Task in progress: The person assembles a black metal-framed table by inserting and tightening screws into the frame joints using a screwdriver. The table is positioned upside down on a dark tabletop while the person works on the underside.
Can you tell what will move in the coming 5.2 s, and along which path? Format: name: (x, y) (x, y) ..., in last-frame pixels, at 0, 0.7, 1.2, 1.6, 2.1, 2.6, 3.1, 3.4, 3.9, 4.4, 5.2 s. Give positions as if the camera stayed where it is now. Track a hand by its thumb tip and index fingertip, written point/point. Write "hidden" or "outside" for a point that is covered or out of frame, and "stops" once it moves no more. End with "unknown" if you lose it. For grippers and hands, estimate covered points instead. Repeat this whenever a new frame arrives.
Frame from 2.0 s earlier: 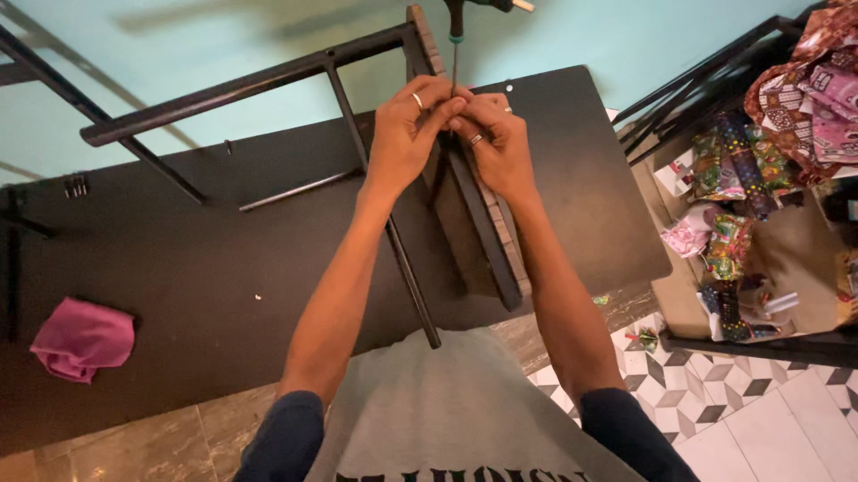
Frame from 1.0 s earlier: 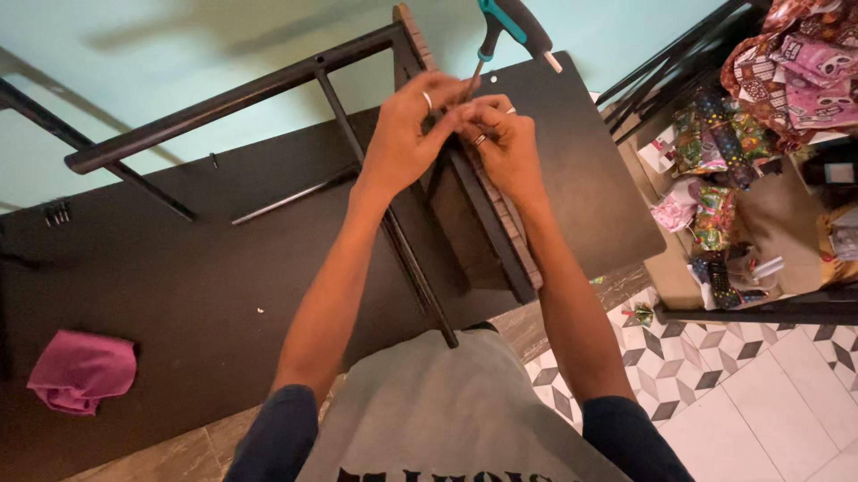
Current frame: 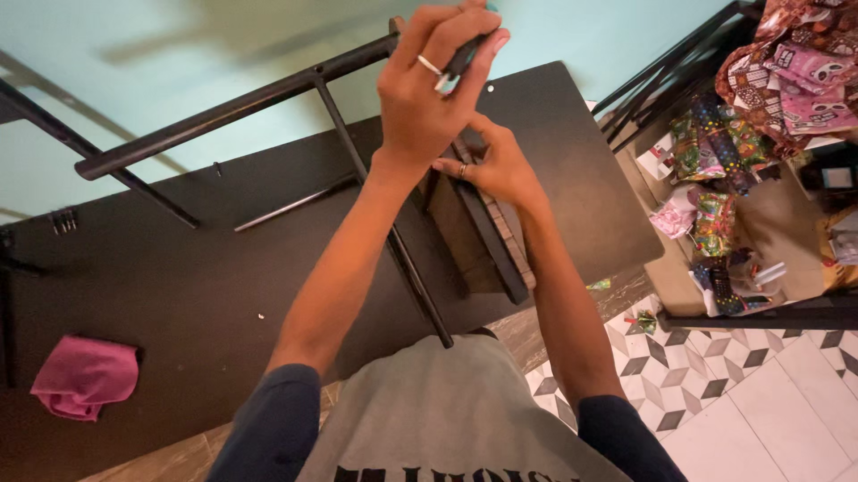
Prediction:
teal and black T-handle hex screwdriver: (464, 56) (460, 56) (459, 69) (464, 54) (455, 53) (468, 37) (465, 40) (463, 41) (443, 59) (458, 53) (450, 68)
black metal-framed table with wooden top: (464, 190) (459, 189) (460, 190) (459, 190) (459, 190) (459, 189) (453, 190) stops
left hand: (501, 38)/(489, 22) (465, 49)/(468, 14) (428, 34)/(480, 43) (423, 22)/(497, 21) (496, 47)/(468, 0) (464, 37)/(500, 6) (440, 26)/(503, 30) (468, 31)/(497, 4) (470, 29)/outside (435, 56)/(425, 5) (439, 118)/(442, 99)
right hand: (437, 167)/(444, 117) (450, 143)/(440, 125) (451, 142)/(442, 128) (449, 144)/(441, 132) (449, 143)/(443, 126) (447, 140)/(441, 127) (442, 141)/(436, 127) (441, 148)/(434, 129) (444, 139)/(439, 124) (438, 139)/(434, 129) (435, 142)/(439, 128)

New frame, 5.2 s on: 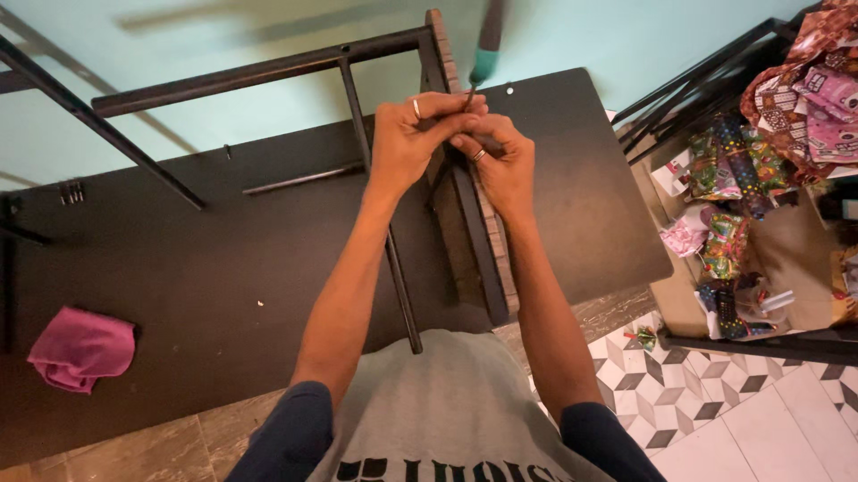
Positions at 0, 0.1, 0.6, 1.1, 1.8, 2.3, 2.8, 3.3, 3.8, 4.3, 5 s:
left hand: (465, 116)/(470, 97) (466, 116)/(467, 98) (462, 117)/(465, 99) (464, 123)/(471, 100) (460, 125)/(470, 103) (463, 131)/(461, 109) (467, 135)/(460, 117) (465, 130)/(465, 114) stops

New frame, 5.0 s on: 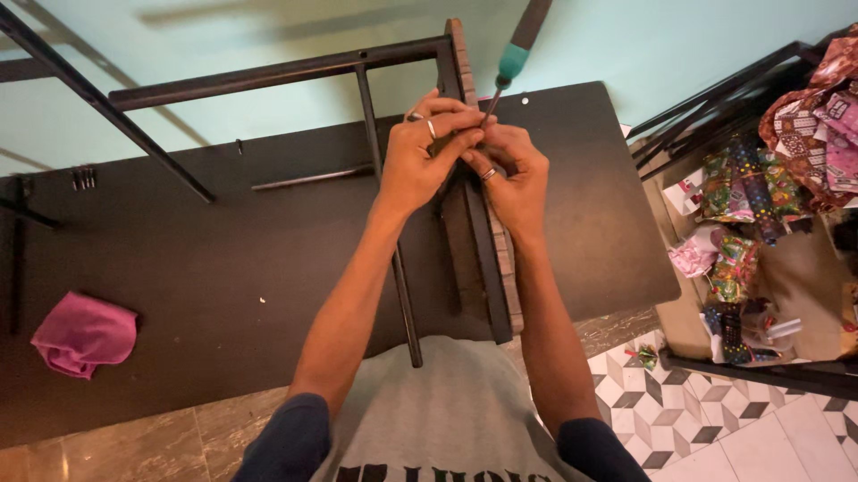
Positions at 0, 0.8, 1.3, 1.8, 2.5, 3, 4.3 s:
teal and black T-handle hex screwdriver: (507, 72) (493, 74) (490, 74) (507, 64) (531, 30) (556, 41) (531, 14)
left hand: (479, 133)/(481, 115) (478, 135)/(472, 123) (479, 138)/(475, 129) (478, 136)/(480, 123) (455, 107)/(461, 99) (342, 150)/(348, 144) (450, 183)/(450, 169)
right hand: (470, 154)/(476, 134) (474, 151)/(475, 140) (473, 152)/(476, 140) (471, 153)/(474, 137) (477, 146)/(473, 132) (483, 141)/(482, 126) (467, 157)/(468, 133)

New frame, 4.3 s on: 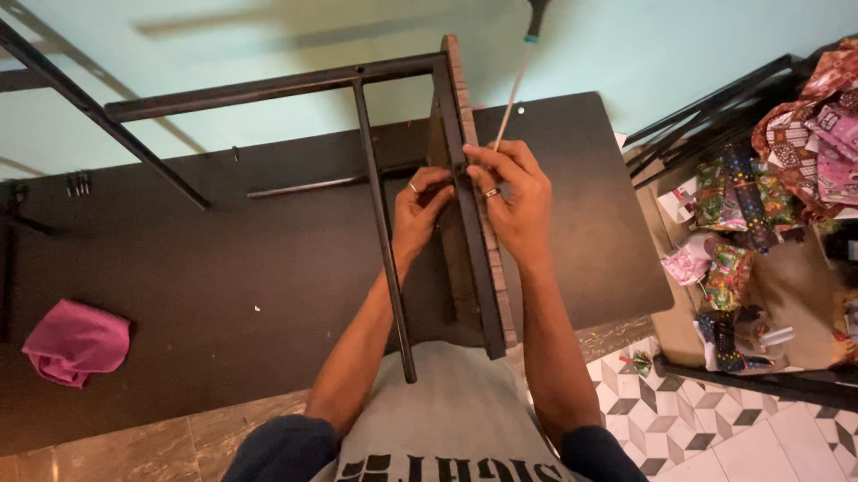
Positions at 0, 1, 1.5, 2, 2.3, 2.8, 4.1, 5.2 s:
teal and black T-handle hex screwdriver: (534, 29) (395, 120) (398, 129) (376, 114) (381, 119) stops
right hand: (470, 167)/(471, 145) (460, 176)/(468, 158) (488, 158)/(470, 129) (477, 121)/(459, 101) (478, 117)/(485, 105) (480, 134)/(490, 114) (467, 173)/(477, 163) (468, 178)/(466, 166)

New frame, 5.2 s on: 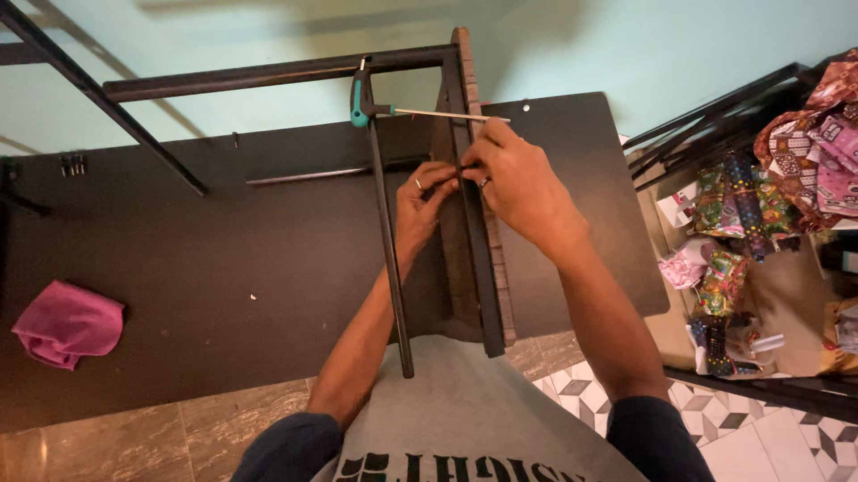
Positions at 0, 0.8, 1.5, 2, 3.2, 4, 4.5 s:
right hand: (469, 170)/(468, 158) (464, 172)/(480, 155) (469, 176)/(471, 152) (467, 171)/(466, 155) (473, 172)/(458, 161) (484, 177)/(471, 170) (474, 172)/(470, 165)

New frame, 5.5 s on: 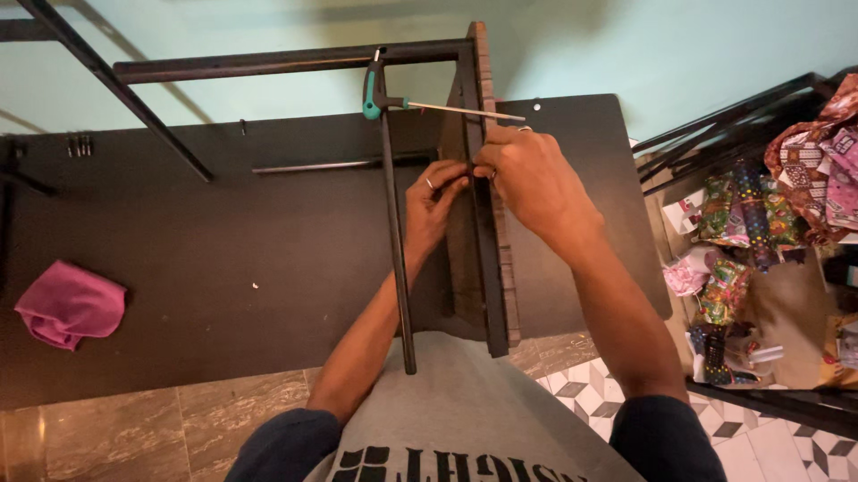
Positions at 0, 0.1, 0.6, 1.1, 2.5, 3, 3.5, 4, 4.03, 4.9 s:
right hand: (479, 171)/(482, 164) (481, 172)/(485, 166) (485, 176)/(485, 154) (478, 179)/(476, 156) (481, 174)/(475, 161) (486, 171)/(467, 157) (474, 186)/(463, 157) (477, 181)/(474, 157) (475, 178)/(477, 157) (466, 183)/(473, 156)

